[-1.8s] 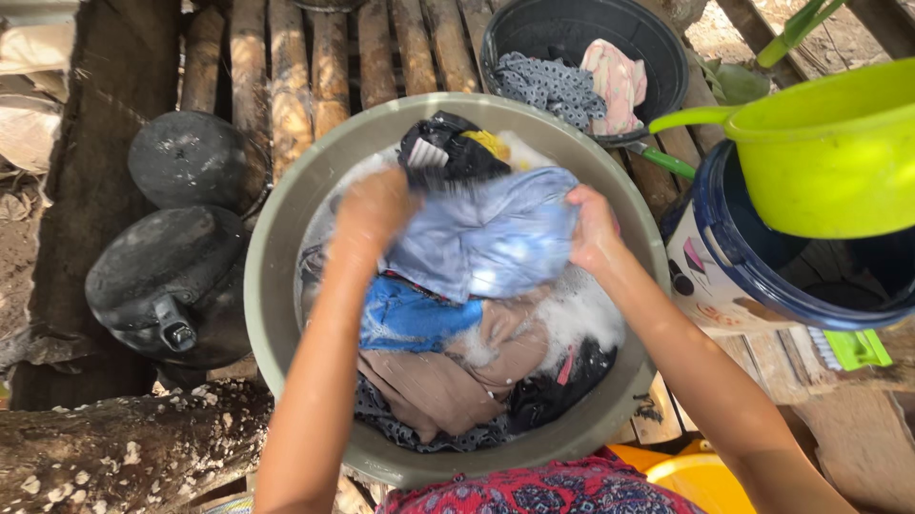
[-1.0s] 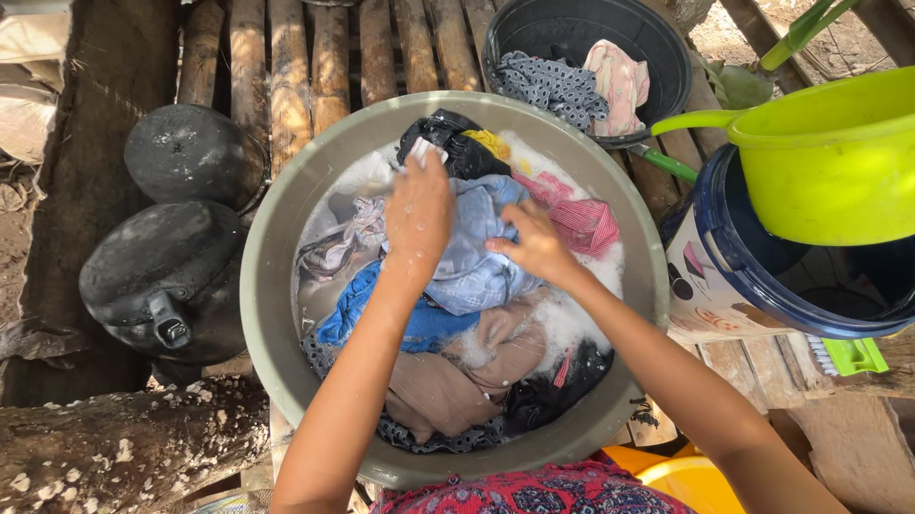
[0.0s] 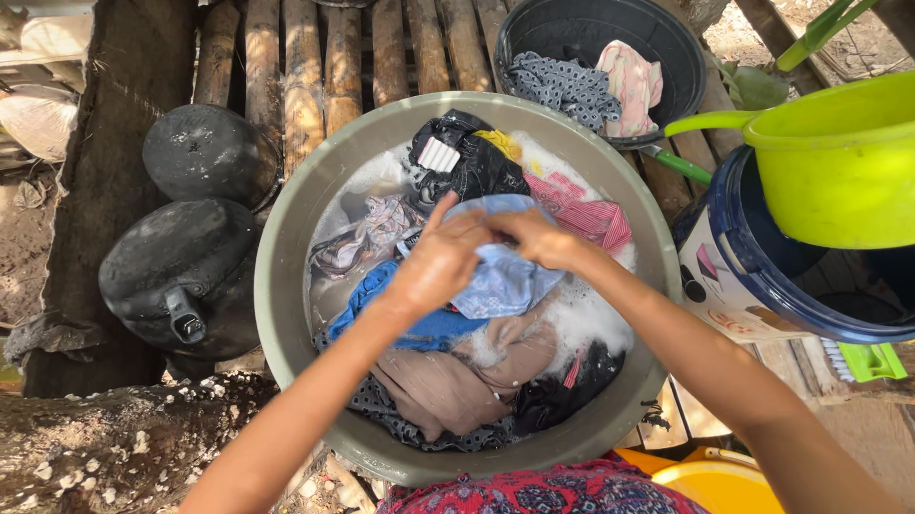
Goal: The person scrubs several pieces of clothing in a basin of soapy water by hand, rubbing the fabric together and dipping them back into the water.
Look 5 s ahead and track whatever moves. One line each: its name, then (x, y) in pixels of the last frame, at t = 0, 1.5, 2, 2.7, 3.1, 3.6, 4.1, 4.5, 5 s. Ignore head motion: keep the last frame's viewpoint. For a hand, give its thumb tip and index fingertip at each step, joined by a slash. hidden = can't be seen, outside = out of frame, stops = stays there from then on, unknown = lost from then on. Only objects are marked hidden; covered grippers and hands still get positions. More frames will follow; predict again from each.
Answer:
light blue garment with dark patterned side: (500, 264) (471, 181) (519, 207) (483, 227) (480, 233) (464, 245) (458, 235) (459, 229) (469, 225)
pink and white ridged soap bar: (439, 156) (439, 156) (439, 156) (427, 177) (568, 190) (533, 184) (487, 176) hidden hidden
left hand: (473, 258)/(486, 244) outside/(419, 9) (501, 114)/(514, 98) (526, 280)/(548, 257) (513, 291)/(522, 274) (533, 240)/(509, 203) (473, 192)/(498, 183) (491, 200)/(518, 194) (459, 191)/(494, 178)
right hand: (492, 264)/(478, 234) (463, 240)/(448, 210) (586, 120)/(580, 82) (434, 189)/(426, 173) (526, 170)/(525, 168) (527, 178)/(519, 180) (480, 178)/(479, 156) (471, 201)/(475, 193) (464, 210)/(473, 200)

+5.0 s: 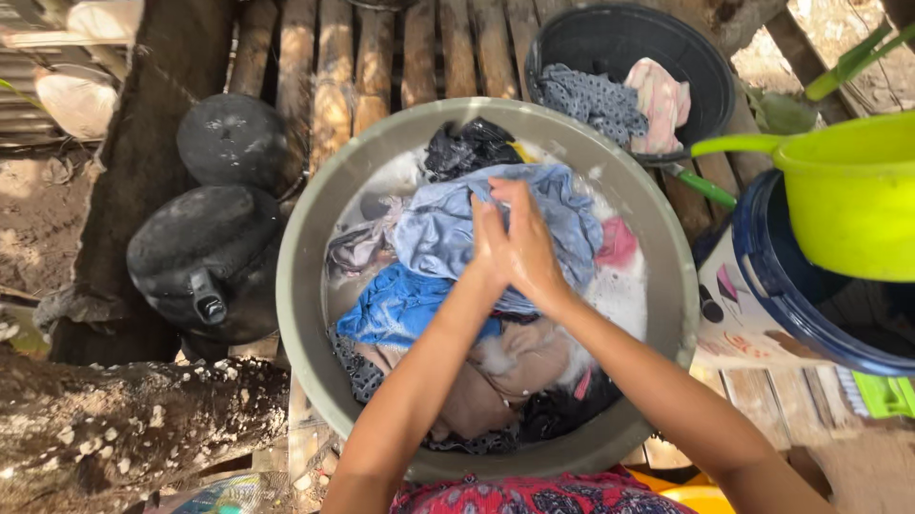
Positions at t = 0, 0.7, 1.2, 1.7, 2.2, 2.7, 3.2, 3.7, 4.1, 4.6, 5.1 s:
light blue garment with dark patterned side: (493, 228) (499, 232) (497, 230) (541, 225) (518, 206) (506, 220) (503, 217) (500, 163) (514, 185) (475, 179) (568, 147)
pink and white ridged soap bar: hidden hidden (623, 246) hidden hidden hidden (543, 196) hidden hidden hidden (712, 99)
left hand: (484, 194)/(520, 183) (555, 268)/(564, 266) (467, 171)/(459, 165) (489, 213)/(464, 215) (452, 200)/(473, 197) (486, 170)/(510, 164) (491, 170)/(519, 180) (448, 87)/(480, 64) (372, 127)/(416, 115) (489, 205)/(493, 212) (510, 196)/(518, 192)
right hand: (491, 213)/(501, 203) (558, 259)/(529, 252) (607, 213)/(596, 221) (651, 208)/(640, 176) (465, 220)/(468, 215) (496, 124)/(485, 148) (533, 205)/(543, 186) (490, 240)/(531, 190) (652, 187)/(628, 164) (524, 230)/(538, 198) (739, 31)/(713, 30)

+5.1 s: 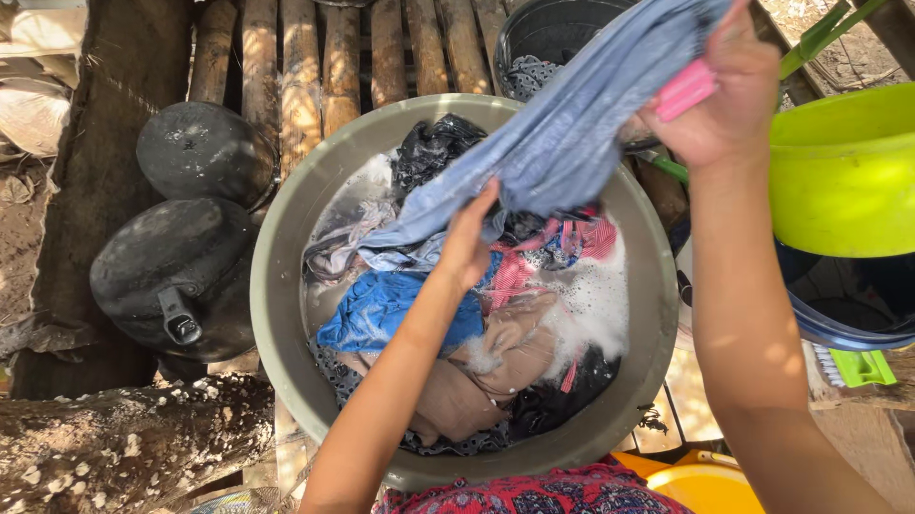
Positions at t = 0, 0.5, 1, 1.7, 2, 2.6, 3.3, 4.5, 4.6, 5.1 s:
light blue garment with dark patterned side: (543, 143) (493, 204) (508, 231) (497, 239) (511, 244) (517, 231) (464, 202) (478, 208) (477, 197) (500, 237)
pink and white ridged soap bar: (683, 90) (590, 183) (449, 214) (519, 143) (454, 166) stops
left hand: (489, 195)/(496, 190) (445, 185)/(468, 176) (462, 198)/(485, 186) (470, 225)/(469, 227) (484, 194)/(465, 204) (474, 180)/(493, 182) (404, 146)/(433, 149) (436, 170)/(450, 169) (383, 140)/(398, 134) (505, 226)/(513, 224)
right hand: (709, 19)/(682, 18) (579, 158)/(581, 157) (455, 205)/(459, 201) (516, 121)/(509, 127) (462, 102)/(461, 85) (473, 163)/(486, 155) (500, 224)/(515, 197) (525, 241)/(535, 199) (547, 198)/(569, 160) (470, 205)/(481, 194)

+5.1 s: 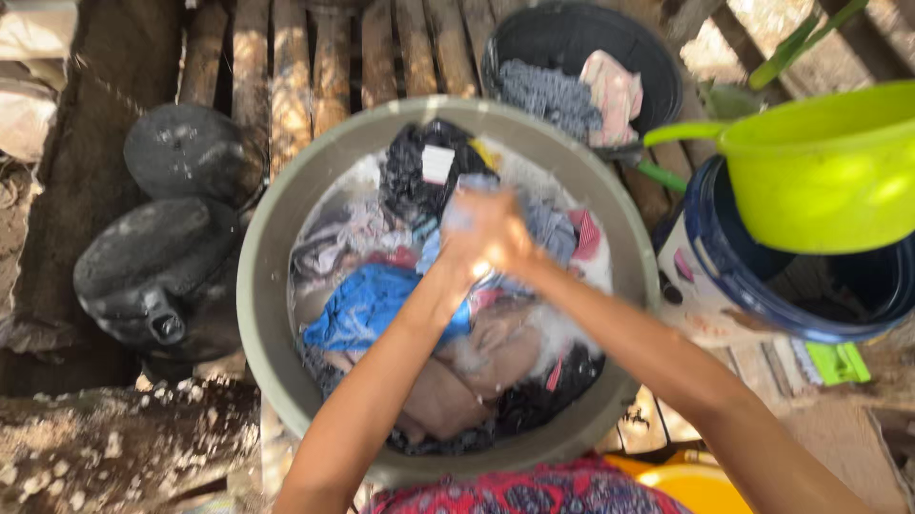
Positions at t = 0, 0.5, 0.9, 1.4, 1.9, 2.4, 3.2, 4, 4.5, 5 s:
light blue garment with dark patterned side: (493, 228) (483, 208) (458, 194) (431, 230) (463, 225) (467, 213) (470, 201) (477, 215) (473, 211) (462, 215)
left hand: (499, 218)/(507, 216) (493, 176)/(499, 170) (321, 109)/(352, 99) (489, 193)/(508, 201) (462, 219)/(460, 211) (481, 209)/(497, 203) (447, 145)/(427, 146) (483, 191)/(476, 182) (483, 178)/(497, 181) (525, 190)/(507, 133)
right hand: (463, 196)/(473, 185) (503, 208)/(511, 160) (560, 165)/(553, 142) (461, 225)/(475, 219) (465, 272)/(471, 183) (436, 213)/(446, 196) (471, 233)/(490, 184) (530, 232)/(538, 206) (458, 187)/(465, 188) (470, 154)/(498, 156)

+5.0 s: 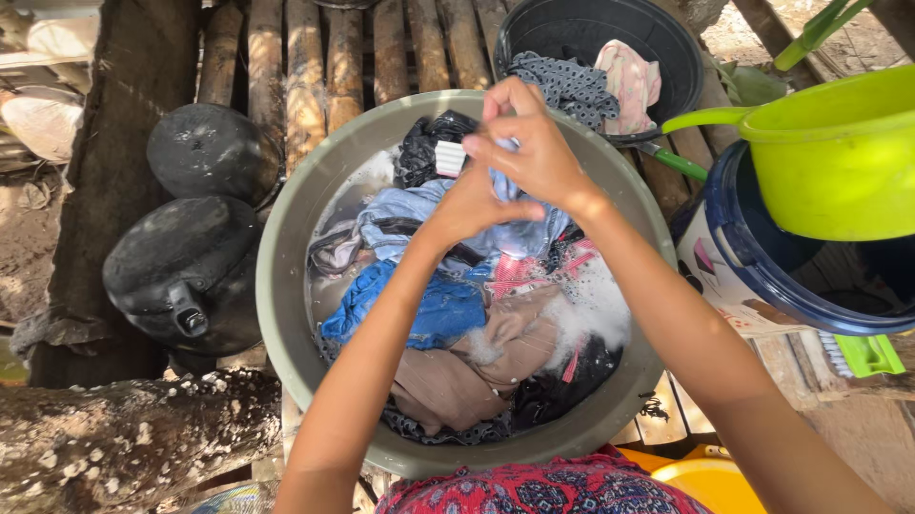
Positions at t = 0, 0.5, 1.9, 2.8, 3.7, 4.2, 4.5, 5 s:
light blue garment with dark patterned side: (465, 217) (408, 183) (482, 235) (462, 224) (442, 239) (461, 242) (448, 236) (455, 238)
pink checked garment with straps: (569, 257) (569, 257) (569, 257) (579, 216) (571, 227) stops
left hand: (527, 192)/(509, 136) (255, 82)/(294, 96) (506, 220)/(471, 120) (443, 155)/(449, 175) (479, 194)/(493, 197) (451, 208)/(436, 161) (527, 251)/(534, 226) (472, 238)/(474, 225)
right hand: (472, 157)/(500, 158) (548, 201)/(571, 205) (520, 177)/(534, 165) (578, 178)/(591, 165) (471, 188)/(482, 198) (528, 132)/(538, 127) (528, 148)/(529, 141) (554, 210)/(551, 209)

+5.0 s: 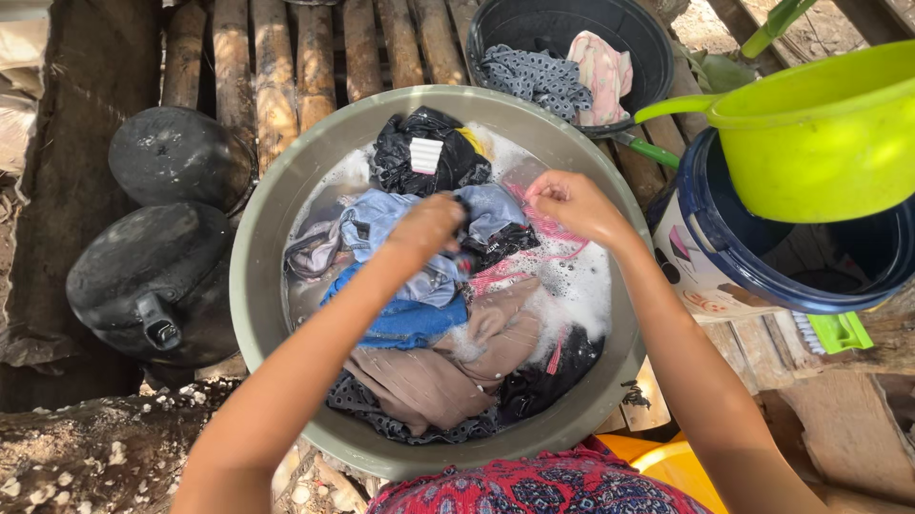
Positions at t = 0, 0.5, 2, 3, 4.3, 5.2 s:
light blue garment with dark patterned side: (436, 236) (423, 227) (430, 238) (435, 247) (451, 218) (454, 184)
left hand: (453, 235)/(455, 221) (348, 154)/(337, 156) (456, 159)/(482, 172) (442, 180)/(473, 177) (324, 69)/(343, 78) (374, 110)/(389, 99)
right hand: (534, 203)/(530, 202) (529, 195)/(539, 191) (483, 144)/(483, 134) (470, 170)/(472, 171) (548, 208)/(535, 195) (539, 184)/(541, 160)

